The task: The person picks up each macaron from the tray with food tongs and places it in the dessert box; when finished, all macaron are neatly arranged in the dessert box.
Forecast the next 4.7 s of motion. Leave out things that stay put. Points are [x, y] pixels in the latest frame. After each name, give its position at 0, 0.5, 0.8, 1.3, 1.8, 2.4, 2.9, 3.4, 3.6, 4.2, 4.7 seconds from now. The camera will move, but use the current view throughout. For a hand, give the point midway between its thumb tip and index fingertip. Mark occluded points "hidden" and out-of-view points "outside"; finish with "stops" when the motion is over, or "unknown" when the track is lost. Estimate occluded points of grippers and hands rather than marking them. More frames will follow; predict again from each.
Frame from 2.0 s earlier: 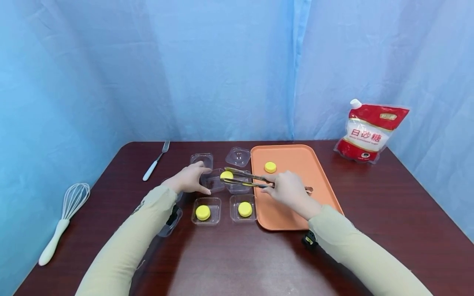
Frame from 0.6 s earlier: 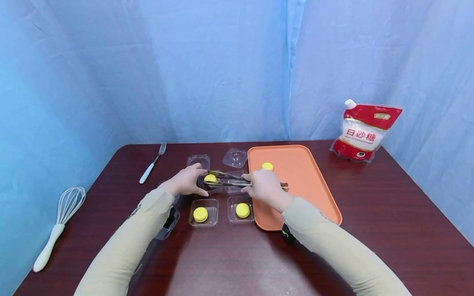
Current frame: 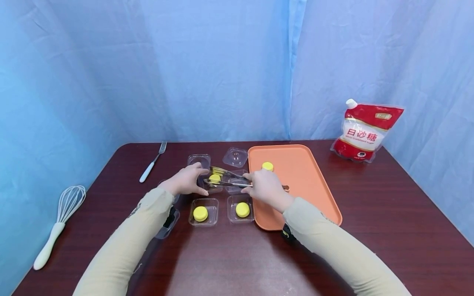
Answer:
metal food tongs: [246, 182] [250, 181] [262, 177] [285, 172] [299, 173] [300, 175] stops
left hand: [214, 182] [213, 183] [212, 183] [211, 183] [212, 184] [211, 180] [217, 175] [231, 174] [235, 176] [239, 180] [239, 180]
right hand: [246, 181] [250, 181] [260, 180] [283, 173] [298, 175] [299, 179] [298, 181] stops

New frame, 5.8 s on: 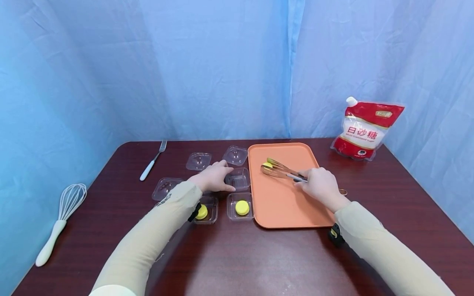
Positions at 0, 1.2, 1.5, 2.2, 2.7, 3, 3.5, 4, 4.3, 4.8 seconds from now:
metal food tongs: [301, 177] [298, 177] [296, 178] [287, 182] [282, 184] [279, 185] [277, 184] [274, 182] [275, 181] [279, 183]
yellow macaron: [267, 166] [262, 166] [259, 166] [249, 171] [243, 174] [240, 176] [239, 177] [236, 177] stops
right hand: [299, 180] [296, 179] [294, 179] [285, 184] [279, 185] [276, 186] [274, 186] [273, 184] [273, 184] [277, 186]

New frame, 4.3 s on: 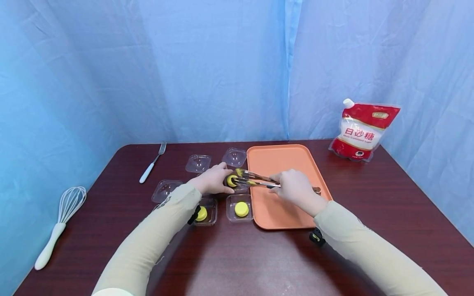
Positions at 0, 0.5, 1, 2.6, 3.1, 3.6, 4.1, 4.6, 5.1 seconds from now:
metal food tongs: [273, 183] [278, 184] [280, 186] [349, 188] [352, 192] stops
left hand: [238, 181] [238, 181] [238, 181] [220, 180] [204, 186] [185, 198] [171, 219] [172, 231] [171, 231]
right hand: [272, 185] [276, 187] [282, 186] [348, 183] [350, 187] [353, 189] [355, 190] [362, 177] [343, 180]

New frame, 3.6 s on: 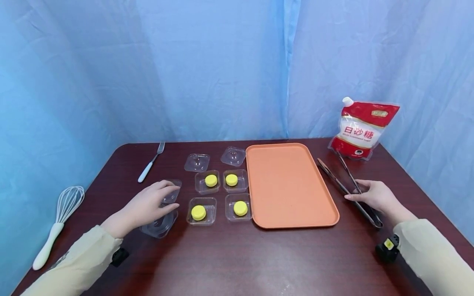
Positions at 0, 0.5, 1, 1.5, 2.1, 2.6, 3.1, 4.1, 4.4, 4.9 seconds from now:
clear plastic lid: [160, 223] [160, 223] [161, 220] [157, 221] [156, 220] [155, 216] [146, 212] [197, 187] [210, 185] [226, 186]
left hand: [183, 197] [170, 219] [171, 230] [170, 230] [168, 228] [163, 221] [152, 207] [201, 183] [212, 180] [225, 180]
right hand: [352, 188] [355, 188] [361, 176] [343, 178] [313, 191] [304, 196] [297, 198] [267, 193] [262, 191] [256, 192]

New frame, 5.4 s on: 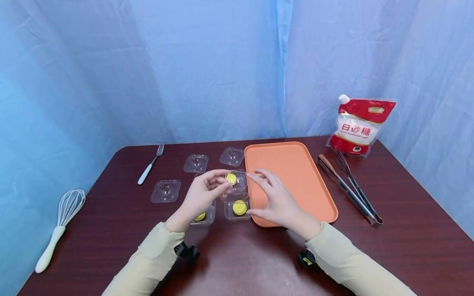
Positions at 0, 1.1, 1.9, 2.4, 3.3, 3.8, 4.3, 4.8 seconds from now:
clear plastic lid: [236, 184] [237, 195] [238, 201] [238, 204] stops
left hand: [234, 178] [237, 189] [237, 199] [237, 203] [235, 204] stops
right hand: [250, 192] [250, 197] [249, 202] [248, 204] [244, 205] stops

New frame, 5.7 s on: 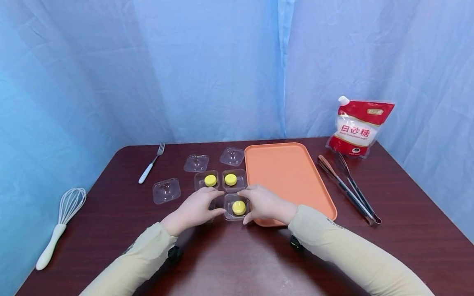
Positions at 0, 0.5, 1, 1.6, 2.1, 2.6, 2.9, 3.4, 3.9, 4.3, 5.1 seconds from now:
left hand: [229, 201] [220, 200] [208, 199] [188, 195] [184, 193] [186, 190] [185, 190] [183, 191] [180, 190] [178, 188] [175, 178]

